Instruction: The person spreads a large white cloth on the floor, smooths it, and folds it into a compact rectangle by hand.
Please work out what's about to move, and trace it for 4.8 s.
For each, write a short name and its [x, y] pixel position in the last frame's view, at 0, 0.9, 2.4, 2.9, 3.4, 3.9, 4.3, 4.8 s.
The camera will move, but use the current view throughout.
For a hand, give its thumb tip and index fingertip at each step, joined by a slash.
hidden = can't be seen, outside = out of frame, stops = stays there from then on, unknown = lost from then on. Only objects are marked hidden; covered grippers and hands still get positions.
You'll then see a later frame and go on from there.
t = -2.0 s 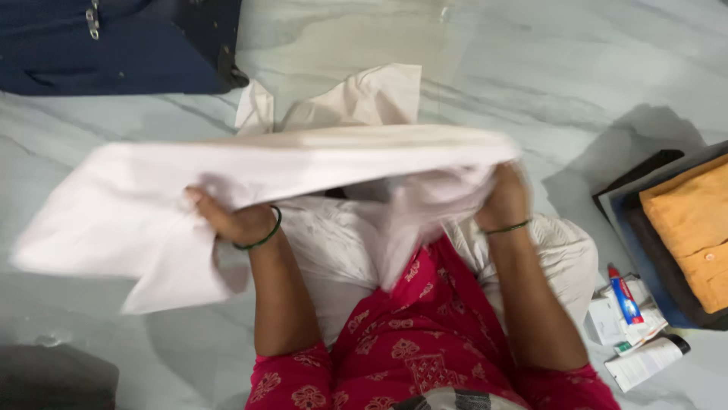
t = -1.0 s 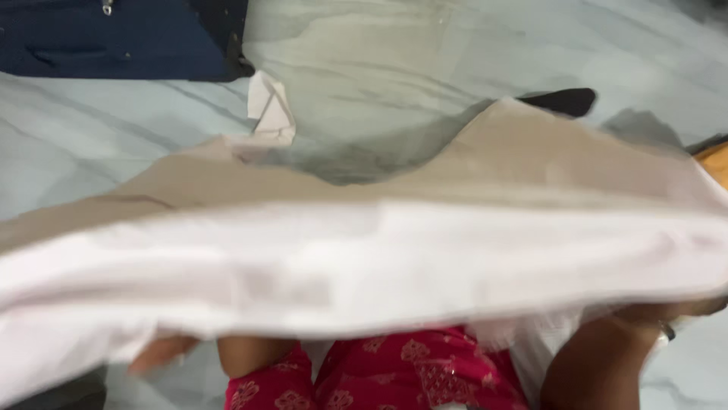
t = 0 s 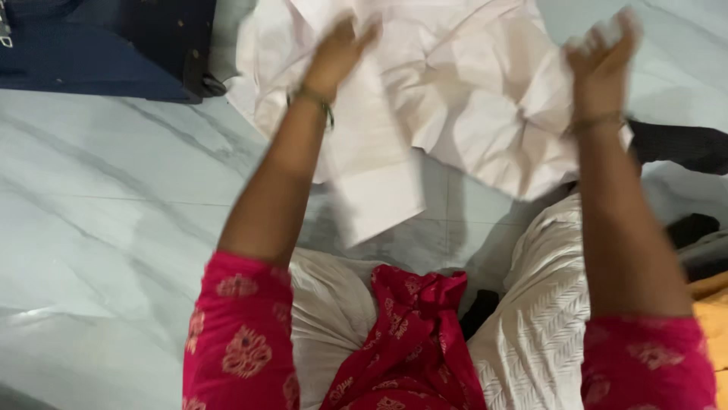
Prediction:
pale pinkish-white shirt: [432, 85] [414, 133] [422, 122] [417, 121] [421, 106] [428, 91] [425, 84] [412, 100]
left hand: [378, 50]/[354, 24] [316, 222]/[303, 205] [350, 138]/[357, 125] [370, 180]/[368, 182] [331, 151]/[320, 138] [254, 143]/[272, 125] [267, 108]/[271, 101] [253, 146]/[256, 134]
right hand: [576, 63]/[615, 28] [494, 224]/[513, 231] [453, 217]/[463, 189] [464, 238]/[474, 191] [557, 192]/[561, 185] [636, 92]/[642, 65] [642, 103]/[637, 95] [554, 195]/[571, 177]

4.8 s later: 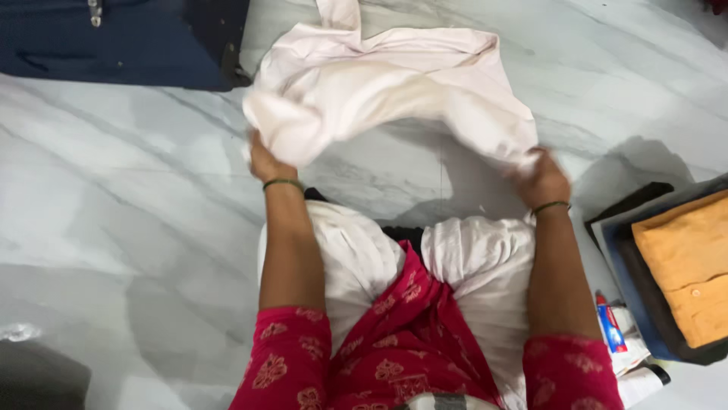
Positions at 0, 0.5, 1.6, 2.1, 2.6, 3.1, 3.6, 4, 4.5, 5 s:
pale pinkish-white shirt: [398, 85] [392, 104] outside [455, 107] [458, 116] [441, 116] [426, 116] [434, 111] [433, 116] [437, 118]
left hand: [252, 125]/[255, 115] [218, 143]/[218, 131] unknown
right hand: [526, 167]/[540, 150] [568, 193]/[573, 184] [665, 69]/[679, 49] [549, 204]/[555, 182] [496, 149]/[507, 125] [456, 166]/[466, 145] [422, 163]/[431, 132] [471, 146]/[497, 131] [407, 169]/[412, 143] [554, 170]/[574, 163]

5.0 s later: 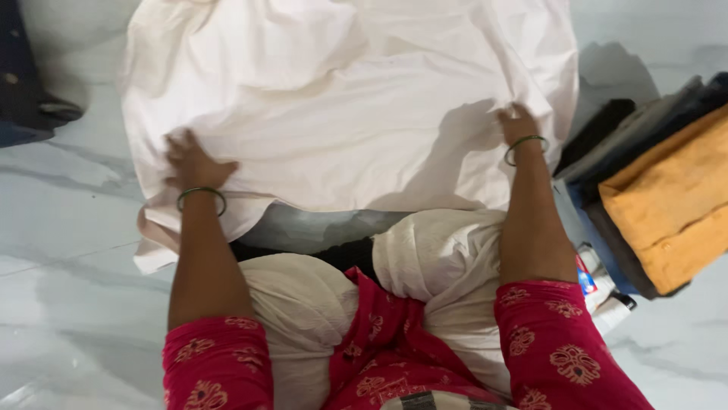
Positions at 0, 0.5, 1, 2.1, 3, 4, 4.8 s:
pale pinkish-white shirt: [353, 85] [367, 81] [359, 83] [352, 77] [364, 81] [364, 30] [335, 33]
left hand: [238, 166]/[182, 129] [164, 184]/[130, 174] [156, 185]/[128, 185] [145, 182]/[114, 181] [271, 141]/[259, 110] outside [219, 132]/[174, 126]
right hand: [496, 116]/[517, 102] [560, 129]/[587, 127] [590, 111]/[597, 104] [587, 100]/[619, 115] [366, 133]/[364, 96] outside [513, 103]/[539, 114]

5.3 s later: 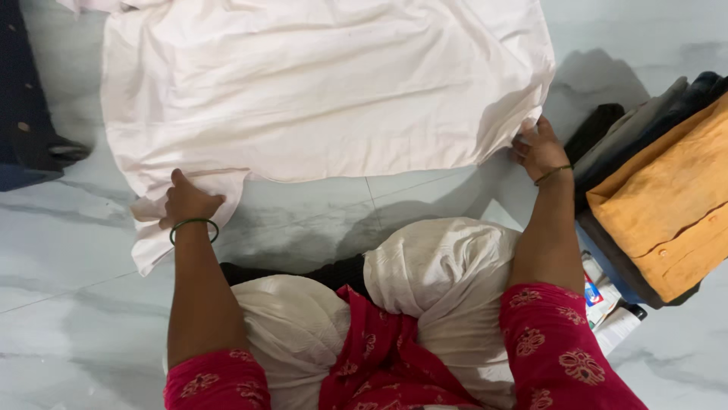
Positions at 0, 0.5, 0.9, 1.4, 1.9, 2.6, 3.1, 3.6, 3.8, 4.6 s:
pale pinkish-white shirt: [324, 63] [332, 70] [334, 70] [328, 71] [355, 57] [329, 68] [315, 59] stops
left hand: [226, 200]/[175, 173] [222, 199]/[176, 171] [219, 198]/[175, 169] [231, 190]/[192, 153] [266, 211]/[259, 174] [166, 185]/[130, 186] [147, 202]/[105, 190] [258, 160]/[233, 132] [205, 148]/[163, 136] [312, 169]/[294, 131]
right hand: [529, 128]/[530, 115] [575, 115]/[575, 119] [618, 126]/[618, 117] [484, 145]/[485, 173] [534, 130]/[515, 141] [491, 111]/[538, 96] [412, 133]/[442, 107] [360, 147]/[366, 112] [420, 113]/[449, 91] [451, 85]/[482, 68]

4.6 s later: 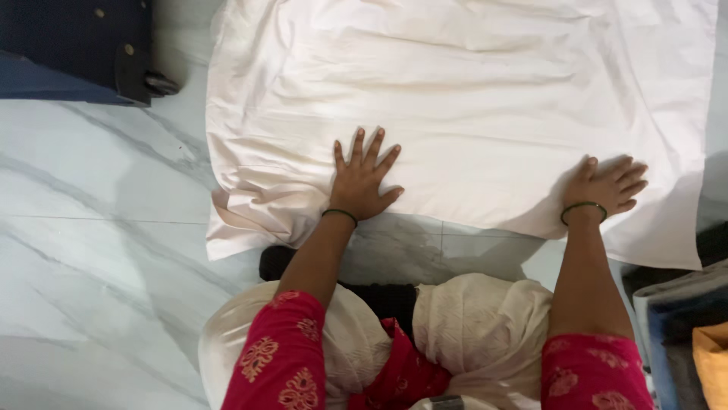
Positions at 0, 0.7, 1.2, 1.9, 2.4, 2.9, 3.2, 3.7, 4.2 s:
left hand: [401, 191]/[397, 147] [399, 191]/[381, 139] [401, 190]/[380, 135] [397, 183]/[386, 135] [401, 181]/[386, 136] [462, 180]/[453, 134] [464, 180]/[452, 136] [466, 185]/[455, 140] [461, 181]/[453, 142]
right hand: [576, 152]/[618, 146] [519, 103]/[557, 82] [416, 95]/[433, 55] [513, 140]/[548, 110] [430, 173]/[443, 135] [455, 164]/[470, 127] [606, 169]/[655, 158] [462, 173]/[477, 139] [478, 158]/[504, 129]

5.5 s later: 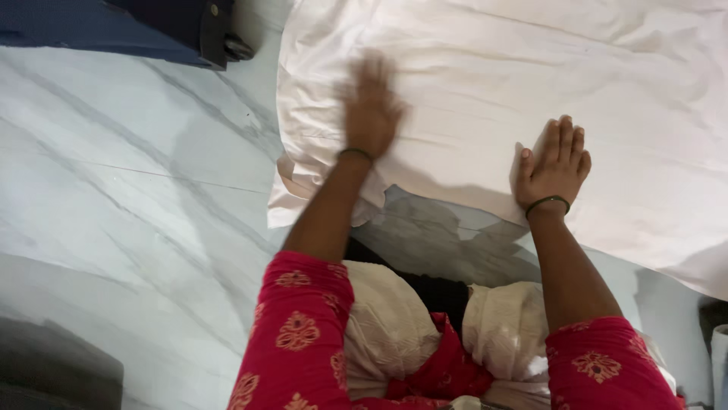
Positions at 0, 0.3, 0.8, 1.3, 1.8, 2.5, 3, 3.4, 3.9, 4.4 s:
pale pinkish-white shirt: [523, 80] [523, 80] [523, 80] [523, 80] [523, 80] [569, 99] [563, 99] [578, 98] [539, 115] [527, 135]
left hand: [404, 112]/[387, 70] [393, 103]/[376, 63] [440, 129]/[428, 79] [358, 163]/[316, 124] [329, 174]/[303, 141] [326, 159]/[307, 143] [309, 167]/[298, 141] [302, 186]/[291, 155] [286, 230]/[280, 197] [362, 181]/[359, 134]
right hand: [526, 149]/[556, 122] [528, 150]/[559, 122] [526, 148]/[559, 121] [537, 149]/[565, 123] [572, 246]/[584, 236] [611, 250]/[620, 228] [617, 253]/[625, 225] [613, 255]/[624, 224] [602, 254]/[611, 238] [433, 189]/[441, 149]

